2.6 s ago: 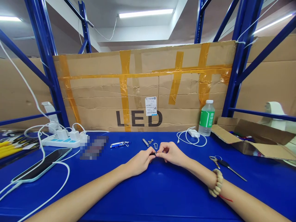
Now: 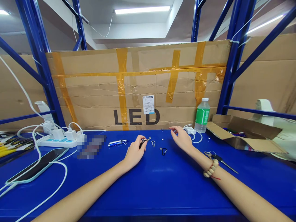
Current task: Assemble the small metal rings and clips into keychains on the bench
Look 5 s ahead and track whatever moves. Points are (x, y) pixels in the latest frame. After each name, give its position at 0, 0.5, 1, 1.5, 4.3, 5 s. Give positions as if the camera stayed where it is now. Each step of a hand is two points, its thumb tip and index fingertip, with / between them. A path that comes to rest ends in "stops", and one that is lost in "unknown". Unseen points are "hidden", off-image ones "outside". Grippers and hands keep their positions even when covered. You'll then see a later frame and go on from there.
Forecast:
water bottle with green label: (202, 116) (202, 116) (202, 116) (200, 113) (208, 118) (208, 118)
right hand: (172, 131)/(169, 129) (171, 137)/(168, 135) (187, 118)/(190, 113) (198, 101)/(201, 100) (188, 113)/(192, 113) (186, 119)/(188, 120)

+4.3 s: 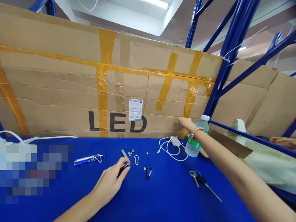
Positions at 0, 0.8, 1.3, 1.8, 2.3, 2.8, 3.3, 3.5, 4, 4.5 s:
black mini flashlight body: (123, 168) (124, 167) (124, 168) (124, 167) (124, 171) (126, 172) (128, 173) (127, 172) (128, 175) (125, 171)
water bottle with green label: (197, 137) (197, 137) (197, 137) (197, 137) (197, 137) (197, 137) (199, 136) (197, 136) (189, 130) (189, 129)
left hand: (129, 166)/(130, 165) (128, 167)/(129, 165) (128, 167)/(130, 166) (127, 166)/(129, 165) (130, 171)/(131, 166) (130, 174)/(133, 174) (131, 174)/(134, 175) (131, 173)/(133, 175) (130, 174)/(131, 179) (130, 171)/(133, 171)
right hand: (176, 125)/(180, 124) (173, 131)/(176, 131) unknown

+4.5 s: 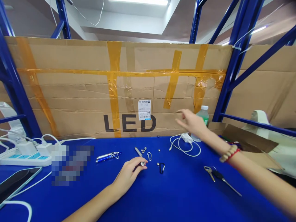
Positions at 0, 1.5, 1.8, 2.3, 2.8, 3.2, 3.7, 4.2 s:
black mini flashlight body: (141, 165) (137, 165) (142, 168) (142, 171) (143, 168) (138, 166) (141, 168) (142, 169)
silver button battery: (159, 150) hidden (160, 156) (160, 157) (149, 170) hidden hidden hidden
left hand: (145, 164)/(147, 165) (144, 165)/(140, 166) (149, 170)/(143, 171) (150, 173)/(143, 174) (147, 171)/(147, 171) (145, 167)/(141, 169) (146, 170)/(142, 171) (147, 172)/(143, 172)
right hand: (178, 121)/(180, 114) (162, 157)/(160, 154) (161, 156)/(160, 155) (161, 158)/(160, 156) (150, 172)/(148, 170) (154, 167)/(153, 162) (158, 165)/(158, 165) (156, 169)/(155, 166)

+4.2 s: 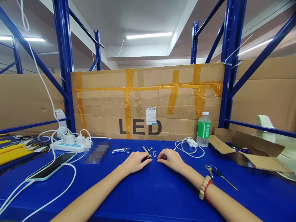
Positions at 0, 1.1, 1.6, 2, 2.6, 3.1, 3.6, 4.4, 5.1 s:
right hand: (159, 160)/(159, 160) (157, 162)/(158, 161) (157, 162)/(159, 161) (157, 162)/(159, 161) (157, 161)/(159, 161) (155, 157)/(157, 157) (153, 155)/(153, 155) (152, 158)/(152, 158) (162, 150)/(163, 151)

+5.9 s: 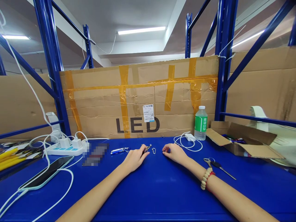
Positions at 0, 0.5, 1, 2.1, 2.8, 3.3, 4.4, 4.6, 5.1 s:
black mini flashlight body: (144, 151) (143, 149) (144, 150) (144, 151) (143, 152) (150, 150) stops
silver button battery: (163, 136) (163, 136) (163, 136) (161, 136) (157, 135) (159, 145) (160, 142) (162, 139) (159, 143)
left hand: (147, 152)/(146, 151) (145, 148)/(144, 149) (146, 151)/(144, 151) (147, 152)/(145, 152) (146, 150)/(145, 153) (152, 150)/(149, 148) (152, 146)/(149, 152) stops
right hand: (165, 153)/(163, 152) (164, 152)/(162, 151) (161, 146)/(164, 149) (162, 137)/(163, 136) (158, 136)/(156, 134) (160, 146)/(158, 144) (162, 142)/(161, 142) (163, 140)/(162, 138) (161, 144)/(160, 142)

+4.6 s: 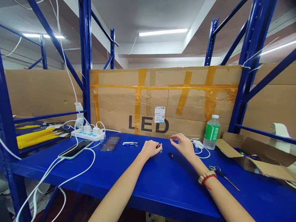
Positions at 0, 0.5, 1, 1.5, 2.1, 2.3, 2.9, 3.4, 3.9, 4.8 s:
black mini flashlight body: (158, 146) (158, 147) (160, 149) (160, 149) (161, 150) (160, 150) (160, 150) (163, 153) (165, 150) (161, 147)
silver button battery: (171, 139) (168, 142) (164, 143) (162, 146) hidden hidden hidden hidden hidden hidden
left hand: (160, 144)/(157, 149) (161, 145)/(157, 150) (162, 148)/(159, 153) (162, 149)/(159, 152) (162, 149)/(159, 154) (163, 149)/(158, 154) (164, 151)/(158, 155) (167, 155)/(161, 156) (166, 152)/(167, 152) (163, 147)/(166, 148)
right hand: (171, 140)/(171, 139) (169, 143)/(168, 141) (164, 144)/(164, 142) (162, 147)/(162, 146) (165, 143)/(164, 144) (165, 144)/(164, 143) (163, 146)/(162, 143) (165, 152)/(164, 149) (165, 148)/(165, 148) (164, 147)/(164, 145)

